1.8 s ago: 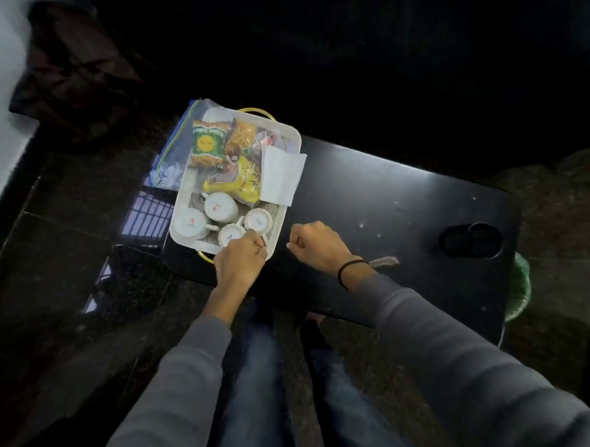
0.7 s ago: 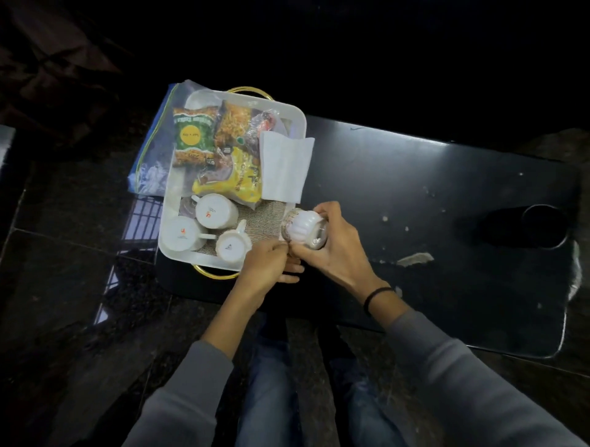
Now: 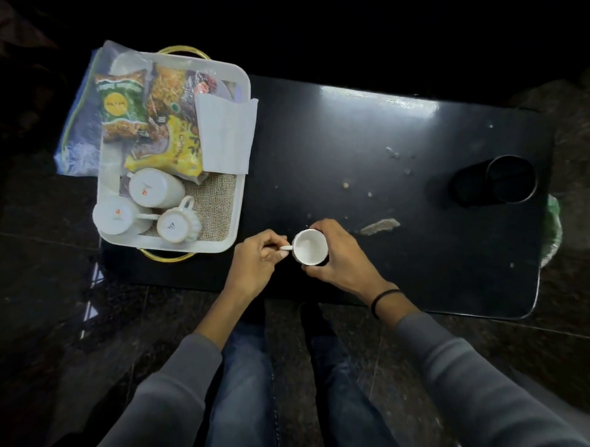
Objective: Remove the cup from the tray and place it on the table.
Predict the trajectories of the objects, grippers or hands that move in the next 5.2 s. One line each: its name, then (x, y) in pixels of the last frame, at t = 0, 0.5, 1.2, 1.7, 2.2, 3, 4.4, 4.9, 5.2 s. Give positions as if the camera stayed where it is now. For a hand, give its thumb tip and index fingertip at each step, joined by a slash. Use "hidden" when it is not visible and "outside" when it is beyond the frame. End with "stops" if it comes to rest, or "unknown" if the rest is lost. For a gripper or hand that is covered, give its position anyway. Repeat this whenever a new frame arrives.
small white fluted cup: (178, 225) (178, 225) (177, 224) (187, 222) (281, 208) (384, 261) (369, 260) stops
plain white mug: (155, 188) (155, 188) (155, 188) (155, 188) (155, 188) (155, 188) (155, 188) (169, 187) (163, 187)
left hand: (284, 253)/(287, 249) (277, 256)/(284, 249) (192, 230)/(158, 216) (212, 228)/(175, 212) (290, 229)/(272, 185) (362, 264)/(365, 242) (325, 231)/(331, 218) (164, 192)/(155, 161) (165, 190)/(141, 168)
right hand: (304, 266)/(311, 234) (293, 278)/(304, 235) (190, 222)/(201, 210) (189, 210)/(198, 212) (270, 178)/(274, 202) (381, 284)/(380, 249) (333, 242)/(329, 218) (179, 189)/(179, 166) (164, 199)/(153, 165)

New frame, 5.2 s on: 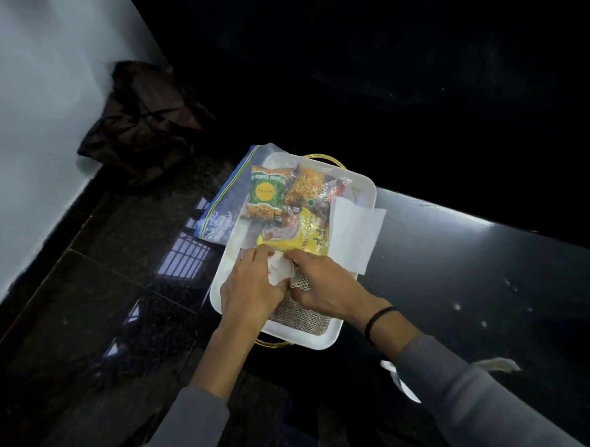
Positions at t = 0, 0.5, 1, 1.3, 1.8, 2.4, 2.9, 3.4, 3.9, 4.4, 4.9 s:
plain white mug: (277, 267) (304, 290) (345, 298) (402, 293) (447, 303) (426, 321) (428, 325) (433, 326) stops
plain white mug: (236, 287) (236, 287) (236, 287) (236, 287) (236, 287) (236, 287) (236, 287) (236, 287) (243, 288) (288, 282) (436, 297)
left hand: (290, 276)/(274, 250) (320, 298)/(309, 264) (361, 313)/(334, 277) (421, 321)/(395, 280) (429, 296)/(435, 294) (404, 320)/(413, 315) (393, 320)/(409, 312) (324, 288)/(332, 274) (253, 304)/(242, 262) (309, 298)/(284, 260) (441, 334)/(430, 267)
right hand: (291, 286)/(286, 250) (318, 298)/(311, 272) (370, 281)/(368, 282) (430, 278)/(403, 294) (457, 331)/(452, 276) (438, 348)/(435, 296) (432, 350)/(429, 297) (338, 303)/(330, 277) (265, 306)/(266, 286) (301, 258)/(289, 282) (441, 286)/(430, 283)

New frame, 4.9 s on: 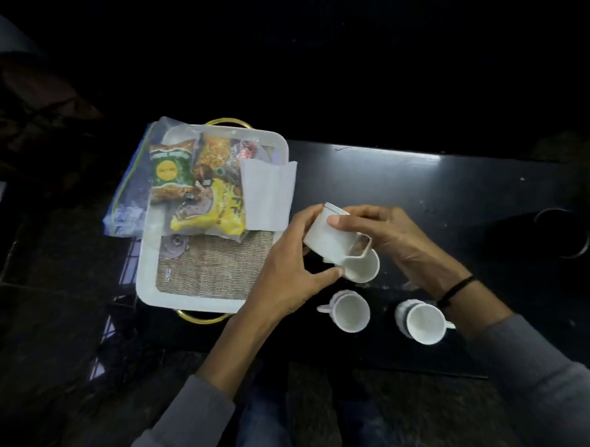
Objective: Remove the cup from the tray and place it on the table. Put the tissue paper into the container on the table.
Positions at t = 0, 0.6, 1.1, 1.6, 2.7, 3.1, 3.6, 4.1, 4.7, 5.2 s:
plain white mug: (334, 234) (424, 257) (419, 266) stops
white folded tissue paper: (268, 194) (268, 194) (268, 194) (268, 194) (269, 183) (274, 197) (315, 205) (439, 230) (534, 251) (537, 232)
left hand: (345, 267)/(325, 207) (395, 270)/(389, 230) (389, 274)/(387, 237) (373, 261)/(371, 226) (264, 188)/(246, 194) (257, 189)/(250, 183) (308, 203)/(304, 198) (434, 217)/(427, 214) (522, 233)/(520, 232) (541, 227)/(543, 228)
right hand: (333, 222)/(332, 222) (424, 280)/(417, 231) (425, 287)/(413, 244) (389, 263)/(387, 234) (267, 199)/(269, 186) (273, 198)/(281, 174) (306, 214)/(303, 188) (489, 224)/(465, 214) outside outside

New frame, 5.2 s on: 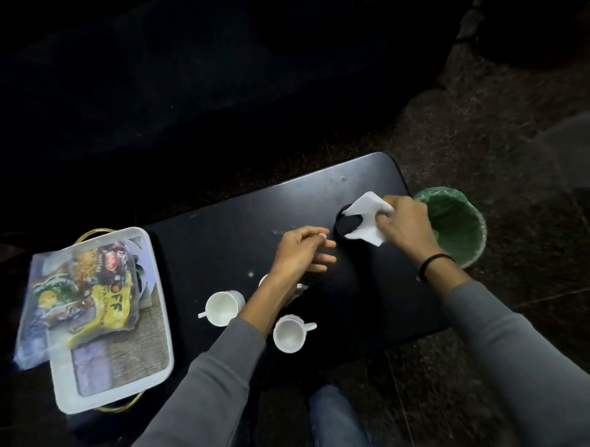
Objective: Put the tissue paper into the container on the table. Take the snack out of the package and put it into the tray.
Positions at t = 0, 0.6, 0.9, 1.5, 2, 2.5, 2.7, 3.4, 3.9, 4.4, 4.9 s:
clear zip bag with blue seal: (75, 300) (75, 300) (75, 300) (75, 300) (79, 296) (89, 290) (65, 296) (37, 343) (40, 324) (10, 301) (21, 329)
green snack packet: (54, 298) (54, 298) (54, 298) (54, 298) (54, 298) (43, 301) (15, 311) outside outside outside outside
purple and orange mixture snack packet: (98, 263) (98, 263) (98, 263) (98, 263) (98, 263) (100, 263) (78, 271) (24, 323) (17, 348) (8, 381) (3, 403)
yellow soya chunks packet: (103, 312) (103, 312) (103, 312) (103, 312) (103, 312) (100, 320) (76, 333) (51, 357) outside outside outside
left hand: (320, 236)/(328, 233) (324, 239)/(332, 236) (298, 251)/(307, 248) (139, 298)/(145, 290) (32, 331)/(32, 321) (14, 327)/(14, 326) outside outside outside outside outside
right hand: (385, 216)/(381, 220) (371, 217)/(375, 207) (320, 239)/(323, 233) (144, 296)/(147, 290) (61, 318)/(64, 314) (44, 324)/(47, 321) outside/(16, 327) outside outside outside outside

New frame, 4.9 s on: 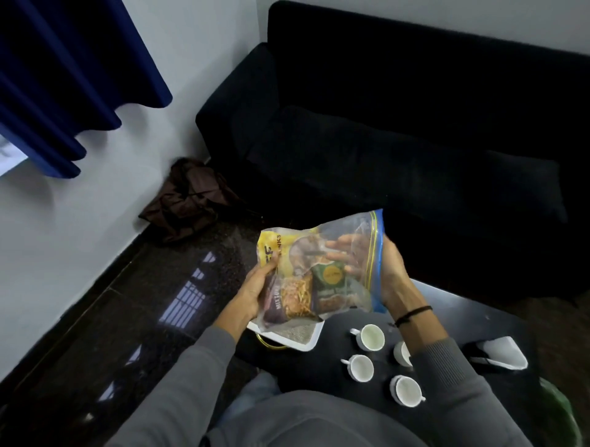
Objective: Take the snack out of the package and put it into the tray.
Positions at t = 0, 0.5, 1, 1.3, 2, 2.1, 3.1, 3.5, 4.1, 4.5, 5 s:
clear zip bag with blue seal: (321, 271) (307, 282) (298, 301) (278, 309) (283, 314) (284, 313) (299, 300) (300, 302) (300, 302) (285, 297) (267, 304)
green snack packet: (334, 284) (327, 290) (322, 295) (343, 285) (308, 256) (310, 253) stops
purple and orange mixture snack packet: (289, 298) (281, 300) (278, 316) (262, 320) (260, 319) (261, 318) (279, 314) (290, 304) (306, 289) (340, 280) (322, 280)
yellow soya chunks packet: (289, 252) (277, 255) (271, 280) (254, 287) (265, 288) (265, 289) (273, 279) (275, 280) (270, 288) (258, 287) (237, 293)
left hand: (282, 255)/(285, 264) (268, 255)/(277, 270) (258, 276)/(259, 296) (244, 280)/(240, 300) (255, 275)/(249, 287) (255, 276)/(248, 288) (265, 276)/(267, 284) (265, 276)/(267, 282) (271, 286)/(269, 286) (256, 284)/(252, 287) (232, 280)/(238, 294)

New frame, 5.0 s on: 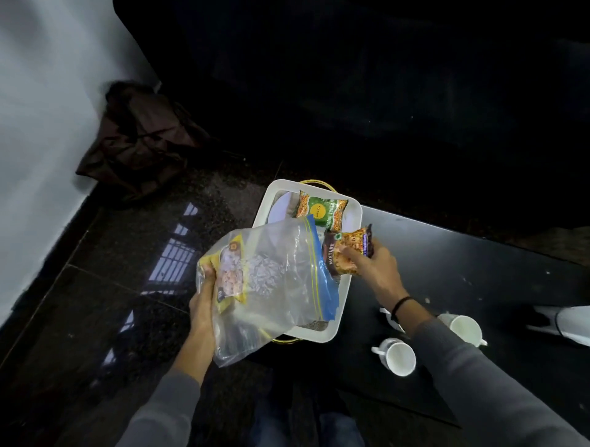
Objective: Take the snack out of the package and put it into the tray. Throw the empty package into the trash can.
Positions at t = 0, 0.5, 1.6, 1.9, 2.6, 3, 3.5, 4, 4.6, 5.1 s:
clear zip bag with blue seal: (267, 284) (259, 286) (339, 316) (363, 318) (353, 311) (293, 272) (261, 292) (243, 296) (233, 291) (284, 284)
purple and orange mixture snack packet: (343, 252) (321, 248) hidden hidden hidden hidden (318, 245) (318, 245) (318, 245) hidden
yellow soya chunks packet: (224, 274) (216, 275) (306, 276) (334, 275) (382, 277) (393, 267) (384, 271) (327, 292) (310, 295) (315, 323)
left hand: (212, 267)/(225, 279) (204, 272)/(218, 284) (253, 251)/(264, 283) (269, 246)/(274, 276) (327, 314)/(316, 294) (247, 262)/(268, 273) (225, 290)/(233, 295) (222, 290)/(225, 290) (216, 287)/(211, 287) (259, 266)/(264, 270)
right hand: (342, 246)/(349, 244) (331, 252)/(341, 251) unknown

